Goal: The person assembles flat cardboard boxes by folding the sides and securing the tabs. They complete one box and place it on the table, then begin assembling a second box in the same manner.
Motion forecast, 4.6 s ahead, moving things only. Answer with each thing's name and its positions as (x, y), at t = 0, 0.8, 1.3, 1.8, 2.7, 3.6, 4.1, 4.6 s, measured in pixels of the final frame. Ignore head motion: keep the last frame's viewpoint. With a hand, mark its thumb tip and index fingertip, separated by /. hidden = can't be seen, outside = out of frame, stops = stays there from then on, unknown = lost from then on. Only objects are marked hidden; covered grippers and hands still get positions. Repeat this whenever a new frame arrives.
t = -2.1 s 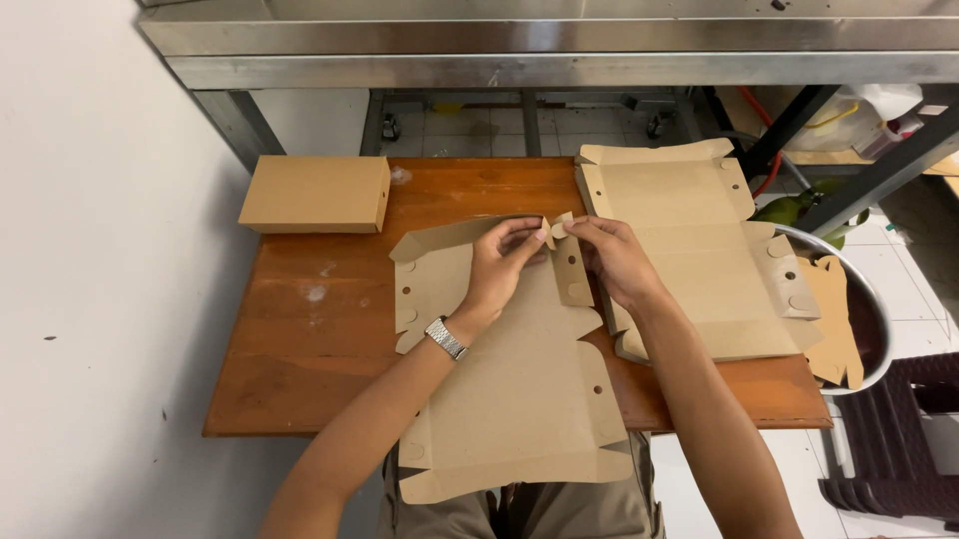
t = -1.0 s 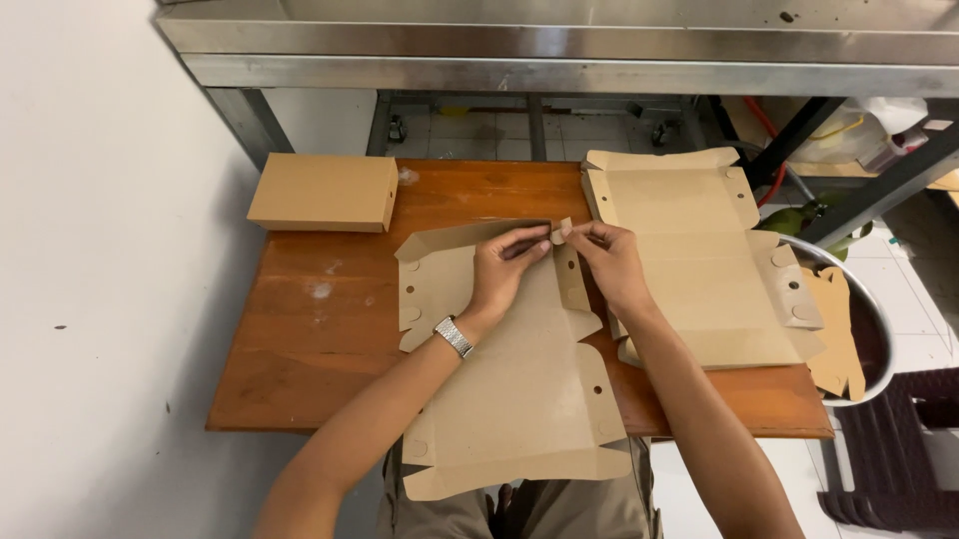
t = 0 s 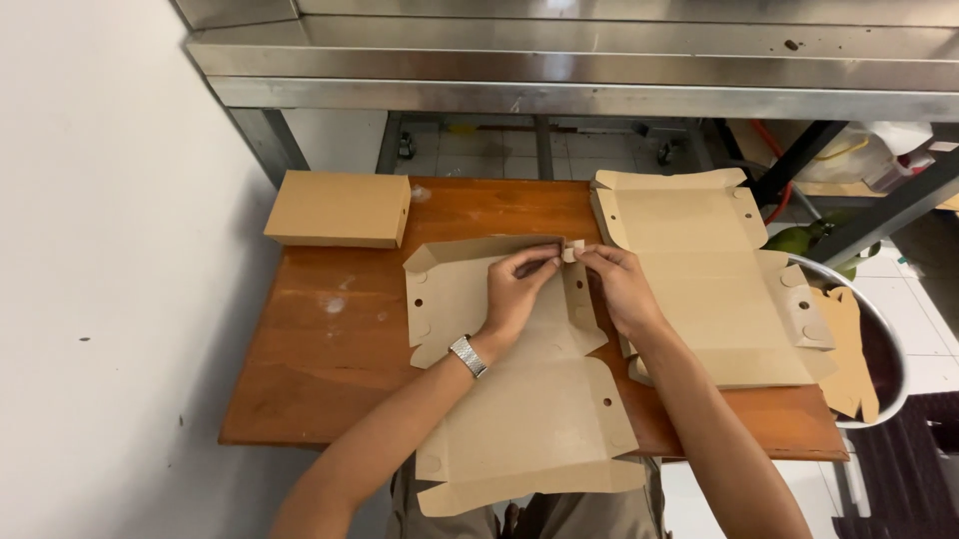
brown die-cut cardboard box blank: (520, 371) (522, 371) (519, 369) (520, 366) (518, 367) (523, 355) (515, 322) (518, 342)
left hand: (562, 257)/(558, 246) (560, 253)/(559, 251) (559, 252)/(558, 250) (553, 243)/(558, 247) (558, 250)/(557, 236) (515, 233)/(522, 227) (481, 231)/(471, 214) (485, 227)/(485, 213)
right hand: (578, 249)/(572, 258) (570, 249)/(568, 259) (570, 249)/(569, 257) (580, 247)/(571, 254) (574, 248)/(572, 251) (596, 238)/(592, 226) (608, 232)/(607, 220) (639, 218)/(595, 245)

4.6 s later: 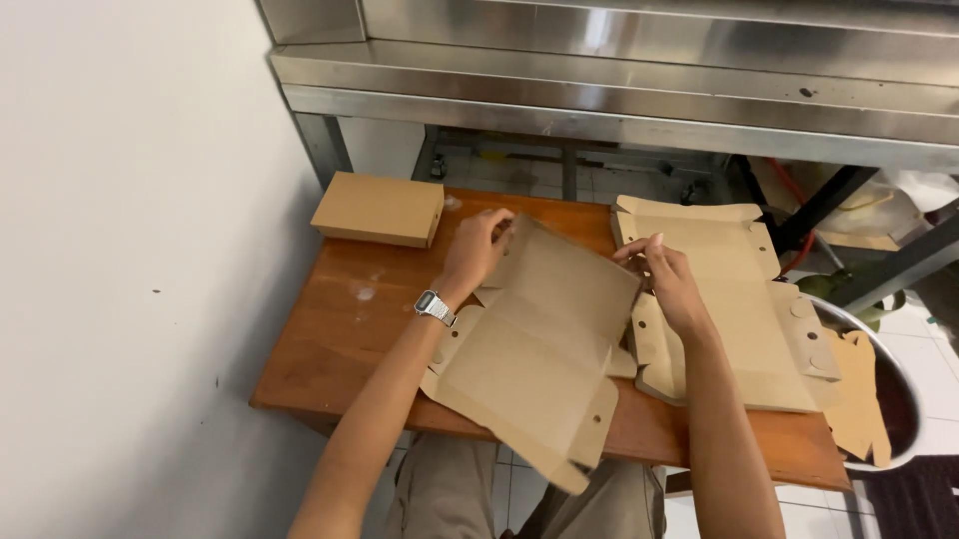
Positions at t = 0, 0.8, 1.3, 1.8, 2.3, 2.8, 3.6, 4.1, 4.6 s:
brown die-cut cardboard box blank: (536, 341) (623, 369) (635, 281) (516, 306) (511, 316) (515, 320) (580, 294) (577, 305) (575, 305)
left hand: (514, 233)/(516, 221) (622, 252)/(609, 242) (558, 297)/(536, 295) (530, 355)/(519, 341) (590, 404)/(567, 396) (591, 405)/(568, 414) (565, 391)/(563, 392) (557, 415)/(555, 410) (555, 408)/(558, 404)
right hand: (658, 232)/(615, 257) (695, 232)/(680, 237) (775, 258)/(751, 289) (601, 377)/(598, 374) (589, 383)/(579, 391) (598, 401)/(587, 400) (598, 401)/(595, 395) (577, 417)/(577, 424) (579, 413)/(582, 427)

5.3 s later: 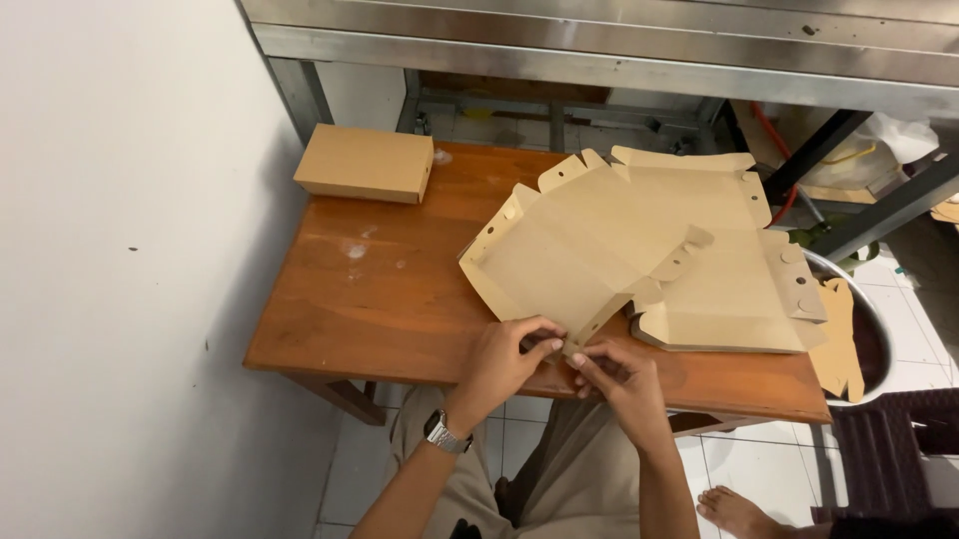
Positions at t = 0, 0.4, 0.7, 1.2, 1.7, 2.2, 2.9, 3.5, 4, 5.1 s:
brown die-cut cardboard box blank: (577, 247) (577, 247) (578, 244) (508, 284) (514, 281) (522, 285) (528, 288) (542, 224) (538, 211) (546, 196)
left hand: (563, 342)/(566, 337) (571, 345)/(574, 341) (570, 340)/(578, 337) (452, 269)/(410, 257) (449, 300)/(443, 261) (466, 299)/(458, 267) (465, 304)/(465, 266) (484, 214)/(481, 181) (463, 180)/(478, 195) (500, 186)/(492, 175)
right hand: (574, 362)/(568, 361) (581, 359)/(571, 355) (575, 346)/(582, 332) (591, 314)/(611, 291) (588, 320)/(604, 268) (597, 322)/(604, 270) (598, 332)/(604, 276) (614, 253)/(621, 201) (598, 207)/(590, 195) (613, 203)/(603, 196)

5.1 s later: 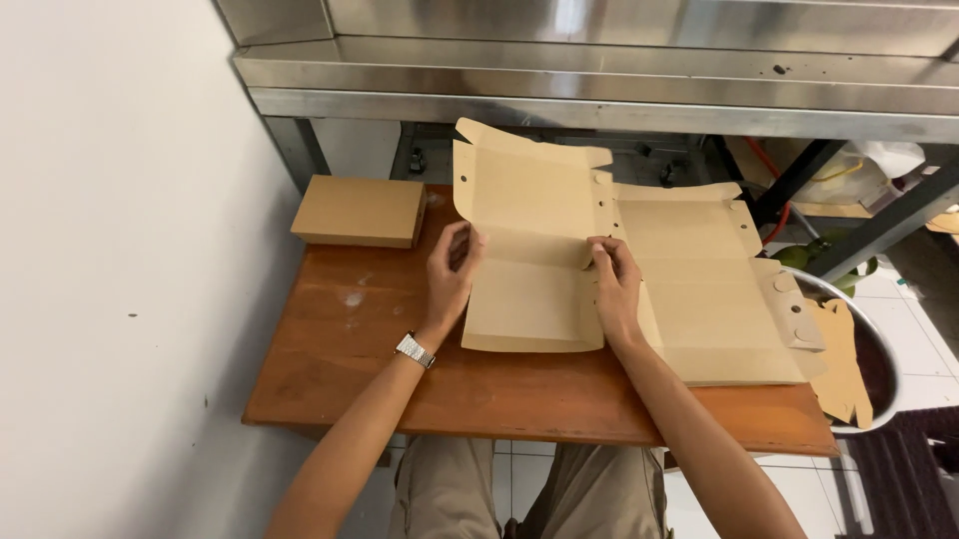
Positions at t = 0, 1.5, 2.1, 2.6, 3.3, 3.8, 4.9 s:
brown die-cut cardboard box blank: (532, 244) (514, 256) (525, 263) (522, 262) (520, 256) (520, 255) (516, 271)
left hand: (485, 239)/(478, 227) (610, 228)/(605, 228) (615, 249)/(608, 244) (542, 313)/(538, 301) (532, 343)/(527, 324) (520, 346)/(514, 323) (517, 348)/(511, 317)
right hand: (598, 248)/(589, 241) (601, 253)/(612, 232) (601, 254)/(608, 236) (617, 251)/(616, 241) (619, 245)/(619, 249) (612, 245)/(611, 253) (601, 247)/(605, 241)

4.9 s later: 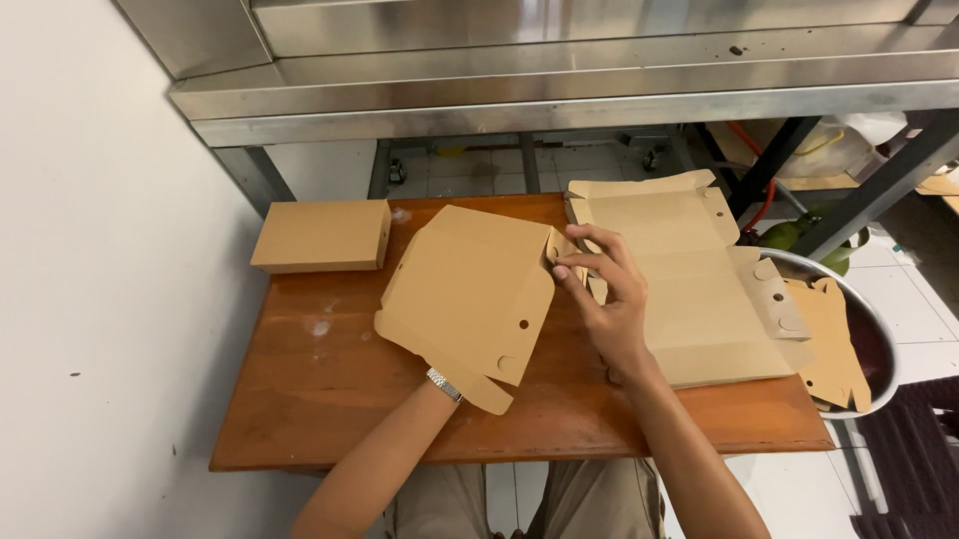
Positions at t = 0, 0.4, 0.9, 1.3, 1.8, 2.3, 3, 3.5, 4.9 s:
brown die-cut cardboard box blank: (477, 293) (478, 293) (541, 307) (503, 338) (481, 309) (478, 273) (488, 262) (493, 250) (493, 258)
left hand: (491, 370)/(485, 336) (546, 350)/(529, 303) (535, 383)/(517, 318) (442, 407)/(425, 406) (524, 327)/(506, 332) (534, 332)/(532, 304) (531, 313)/(535, 307) (546, 275)/(547, 270) (543, 273)/(545, 267)
right hand: (555, 266)/(557, 259) (552, 271)/(555, 262) (583, 282)/(585, 236) (561, 304)/(561, 305) (645, 237)/(616, 229) (523, 329)/(546, 291) (528, 311)/(550, 303) (560, 271)/(561, 265) (556, 271)/(559, 274)

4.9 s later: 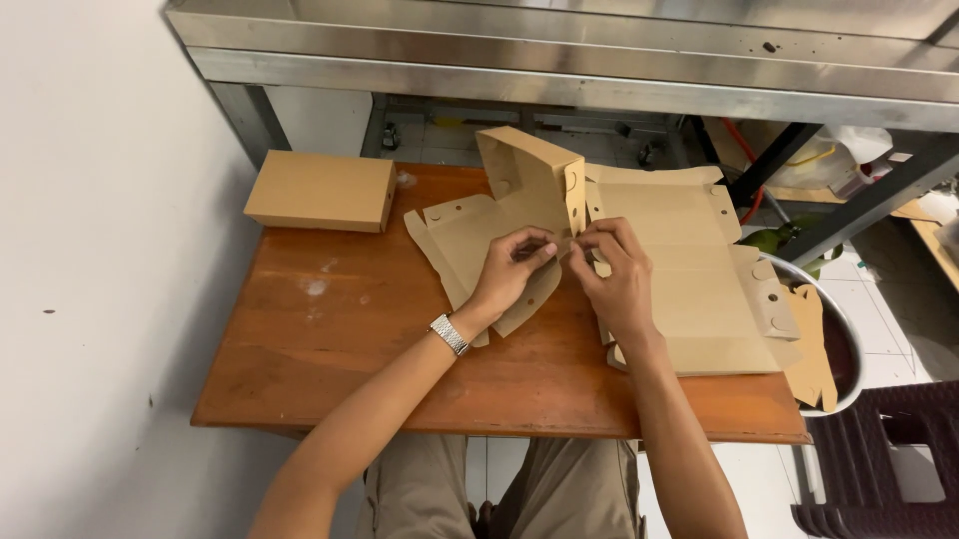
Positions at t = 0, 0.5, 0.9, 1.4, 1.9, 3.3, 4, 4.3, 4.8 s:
brown die-cut cardboard box blank: (509, 225) (505, 227) (501, 225) (500, 227) (503, 233) (532, 266) (498, 274) (518, 270) (519, 274)
left hand: (557, 245)/(559, 239) (560, 249)/(563, 232) (558, 246)/(561, 222) (557, 249)/(563, 214) (561, 256)/(566, 227) (560, 341)/(552, 342) (414, 308)/(408, 304) (425, 288)/(423, 278) (430, 280)/(424, 273)
right hand: (575, 243)/(577, 246) (569, 247)/(572, 252) (563, 254)/(568, 244) (563, 252)/(562, 250) (563, 254)/(565, 249) (709, 226)/(670, 194) (490, 361)/(478, 353) (442, 291)/(443, 286) (433, 281)/(426, 293)

